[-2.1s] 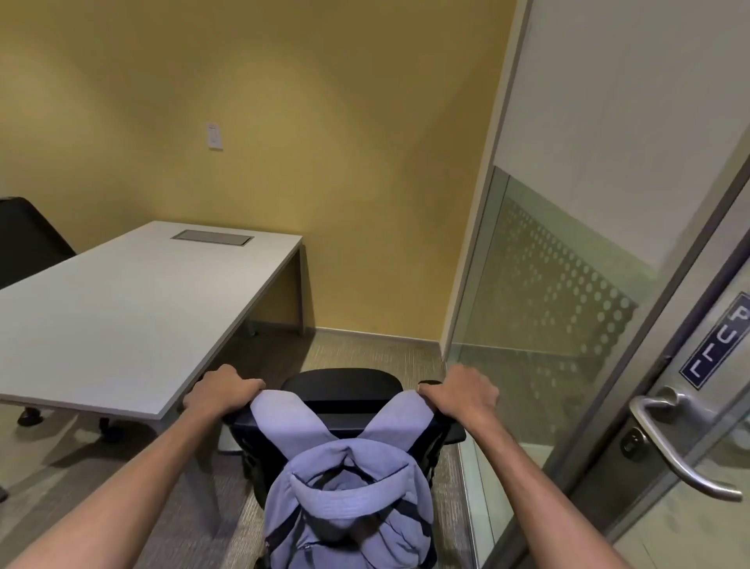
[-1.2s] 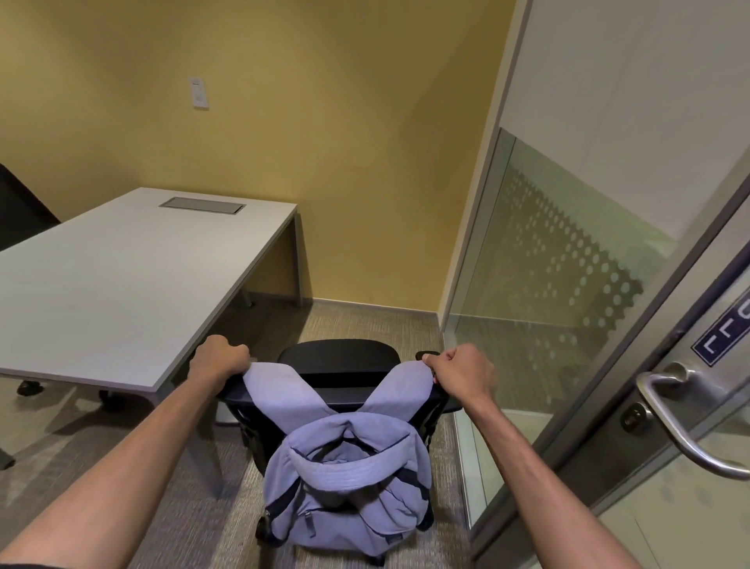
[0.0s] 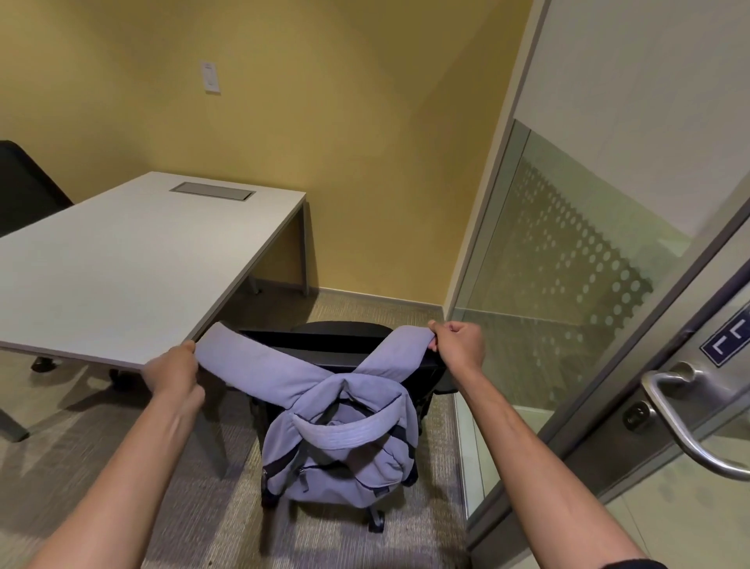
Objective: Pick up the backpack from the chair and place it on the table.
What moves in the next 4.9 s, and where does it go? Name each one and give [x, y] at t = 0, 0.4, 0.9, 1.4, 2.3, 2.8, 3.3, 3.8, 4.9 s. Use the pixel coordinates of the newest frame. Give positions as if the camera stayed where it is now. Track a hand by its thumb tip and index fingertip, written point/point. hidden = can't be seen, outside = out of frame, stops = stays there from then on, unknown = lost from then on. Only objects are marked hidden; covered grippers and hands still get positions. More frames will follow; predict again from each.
grey backpack: [341, 432] [376, 462] [476, 424] [508, 366] [466, 295] [446, 215] [403, 185] [395, 168] [387, 161]
left hand: [194, 354]/[192, 347] [223, 390]/[224, 393] [360, 421]/[352, 386] [404, 359]/[407, 370] [356, 158]/[370, 159] [382, 113]/[351, 137] [354, 170]/[341, 176] [356, 152]/[336, 162] [351, 149]/[335, 162]
right hand: [433, 323]/[429, 344] [450, 325]/[456, 333] [525, 200]/[535, 212] [621, 100]/[639, 111] [552, 255]/[523, 234] [513, 181]/[508, 195] [460, 156]/[456, 180] [434, 143]/[436, 171] [407, 145]/[406, 166]

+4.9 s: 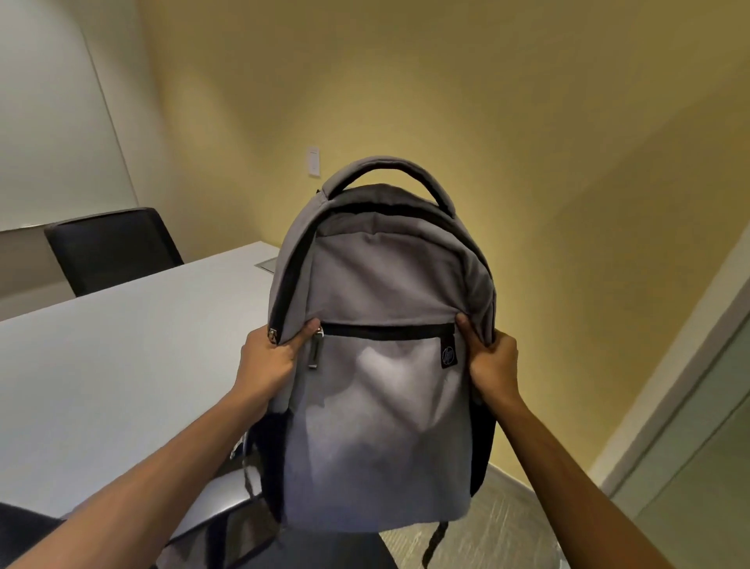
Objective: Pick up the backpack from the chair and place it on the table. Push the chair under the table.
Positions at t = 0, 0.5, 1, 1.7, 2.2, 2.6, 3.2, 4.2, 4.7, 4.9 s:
grey backpack: [379, 358] [390, 312] [378, 292] [350, 254] [336, 240] [337, 257] stops
left hand: [313, 319]/[303, 324] [360, 280]/[337, 288] [348, 251]/[326, 261] [328, 212]/[324, 220] [319, 227]/[304, 221] [330, 273]/[318, 266] [334, 274]/[320, 266] [306, 254]/[300, 269] [244, 308]/[237, 322] [214, 348]/[206, 362]
right hand: [458, 314]/[459, 346] [458, 268]/[460, 294] [442, 247]/[444, 271] [389, 237]/[391, 239] [361, 230]/[370, 238] [351, 242]/[362, 252] [353, 243]/[364, 255] [336, 250]/[338, 257] [309, 284]/[309, 289] [292, 305]/[292, 309]

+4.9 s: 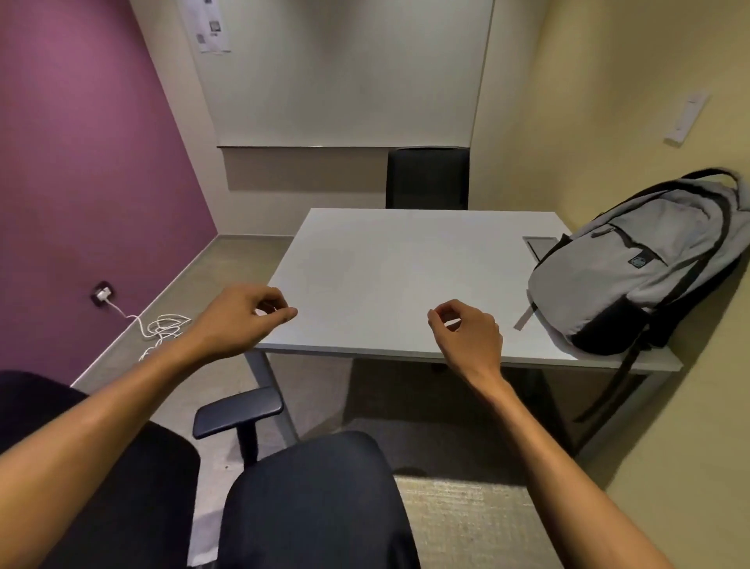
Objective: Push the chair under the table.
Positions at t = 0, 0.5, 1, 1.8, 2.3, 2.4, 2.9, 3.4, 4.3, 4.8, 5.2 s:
black mesh office chair: [252, 499] [252, 499] [252, 499] outside [26, 482] outside outside [7, 504] [227, 455] [330, 462] [391, 441]
left hand: [291, 309]/[287, 315] [119, 356]/[121, 356] outside/[31, 380] [18, 388]/[49, 380] [52, 374]/[78, 362] [46, 380]/[72, 364] [56, 361]/[95, 361] [78, 364]/[88, 372] [198, 397]/[197, 384] [324, 471]/[309, 453] [385, 428]/[357, 417]
right hand: [428, 309]/[431, 313] [287, 361]/[293, 362] [150, 391]/[163, 387] [61, 424]/[97, 398] outside/[5, 390] outside outside outside/[8, 395] [223, 480]/[251, 492] [435, 491]/[448, 488] [483, 432]/[486, 423]

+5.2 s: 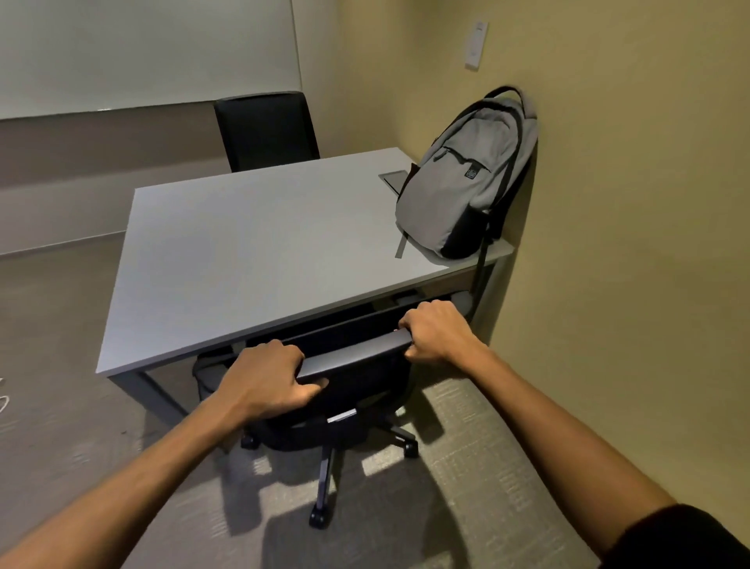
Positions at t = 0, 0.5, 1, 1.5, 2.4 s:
black mesh office chair: [334, 385] [336, 332] [323, 302] [341, 292] [361, 298]
left hand: [324, 376]/[293, 379] [297, 320]/[291, 321] [304, 288]/[298, 288] [306, 285]/[303, 284] [342, 258]/[314, 245]
right hand: [407, 343]/[407, 335] [393, 296]/[385, 278] [391, 266]/[384, 247] [394, 261]/[386, 250] [372, 238]/[379, 222]

